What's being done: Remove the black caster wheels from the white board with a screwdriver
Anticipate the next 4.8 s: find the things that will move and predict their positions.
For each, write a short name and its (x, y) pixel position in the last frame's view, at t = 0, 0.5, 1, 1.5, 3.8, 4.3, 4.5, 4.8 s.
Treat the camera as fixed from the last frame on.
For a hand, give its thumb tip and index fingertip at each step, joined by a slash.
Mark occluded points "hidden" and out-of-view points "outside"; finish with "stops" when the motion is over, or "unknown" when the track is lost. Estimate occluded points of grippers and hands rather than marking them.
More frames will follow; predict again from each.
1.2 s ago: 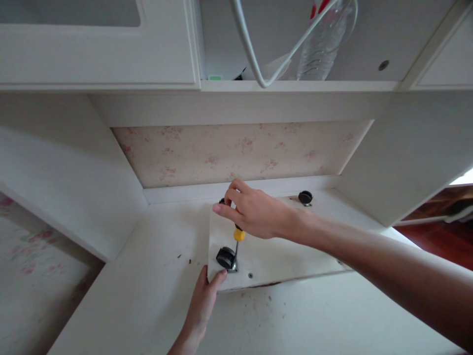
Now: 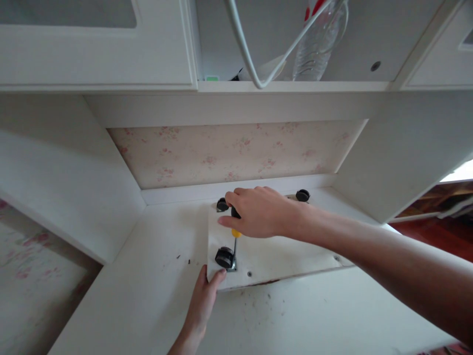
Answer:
yellow and black screwdriver: (236, 231) (238, 232) (237, 233) (260, 223) hidden hidden hidden (246, 276)
left hand: (224, 269)/(222, 264) (223, 269)/(221, 263) (223, 270)/(222, 263) (219, 269)/(218, 275) (190, 262)/(190, 266) (203, 278)/(206, 273) (221, 290)/(223, 273) (228, 290)/(226, 270)
right hand: (229, 214)/(232, 206) (235, 223)/(226, 211) (232, 219)/(232, 211) (268, 208)/(263, 207) unknown

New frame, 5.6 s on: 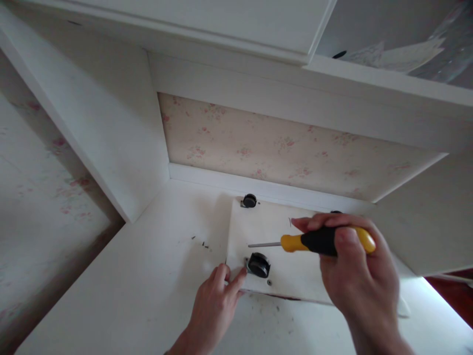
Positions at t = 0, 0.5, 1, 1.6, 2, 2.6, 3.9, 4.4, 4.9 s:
yellow and black screwdriver: (307, 242) (258, 232) (254, 236) (259, 234) (258, 236) (258, 235) hidden (246, 242) (246, 242)
left hand: (235, 290)/(245, 271) (235, 290)/(245, 271) (237, 292)/(244, 271) (236, 292)/(244, 271) (235, 290)/(245, 271) (236, 293)/(245, 271) (236, 293)/(245, 272) (238, 293)/(246, 272) (239, 256)/(243, 234)
right hand: (335, 229)/(327, 228) (260, 197)/(262, 213) (254, 203)/(255, 220) (261, 200)/(260, 216) stops

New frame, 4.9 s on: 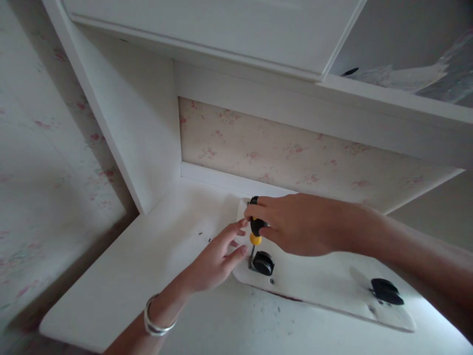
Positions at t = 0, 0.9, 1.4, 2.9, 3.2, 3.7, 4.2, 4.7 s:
left hand: (247, 249)/(251, 230) (269, 244)/(269, 236) (267, 239)/(272, 235) (260, 244)/(266, 238) (263, 247)/(261, 240) (264, 244)/(269, 237) (263, 243)/(266, 235) (262, 251)/(263, 233)
right hand: (260, 230)/(256, 229) (267, 230)/(259, 224) (276, 231)/(265, 228) (267, 233)/(253, 227) (261, 224)/(256, 221) (264, 224)/(256, 217) (260, 223)/(257, 215) (260, 223)/(261, 214)

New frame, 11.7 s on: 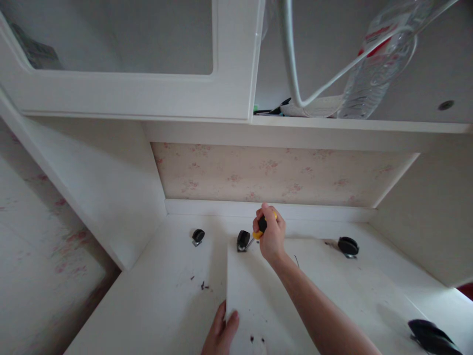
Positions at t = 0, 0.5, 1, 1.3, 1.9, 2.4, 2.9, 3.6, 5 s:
yellow and black screwdriver: (260, 230) (262, 230) (263, 229) (260, 229) (254, 217) (254, 217) (260, 217) (258, 221) (252, 221)
left hand: (232, 310)/(229, 299) (234, 309)/(233, 298) (237, 308)/(234, 297) (237, 308)/(232, 298) (237, 306)/(238, 300) (244, 236)/(246, 226) (257, 232)/(258, 232) (260, 234)/(259, 229) (261, 237)/(260, 234)
right hand: (265, 205)/(262, 218) (268, 205)/(265, 219) (268, 205)/(265, 218) (266, 205)/(263, 218) (247, 205)/(253, 213) (249, 213)/(253, 218) (255, 214)/(262, 220) (252, 215)/(262, 216) (251, 222)/(251, 218)

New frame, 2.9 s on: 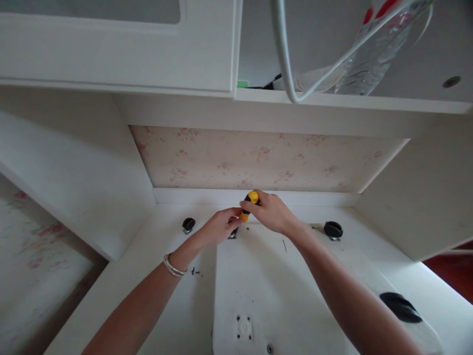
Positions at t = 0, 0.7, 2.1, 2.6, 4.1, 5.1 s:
left hand: (245, 220)/(246, 221) (248, 222)/(247, 217) (249, 226)/(248, 223) (252, 225)/(248, 224) (256, 222)/(251, 222) unknown
right hand: (243, 203)/(250, 209) (239, 204)/(251, 205) (237, 212)/(238, 207) (238, 211)/(242, 203) (242, 207)/(243, 197) (245, 213)/(244, 202)

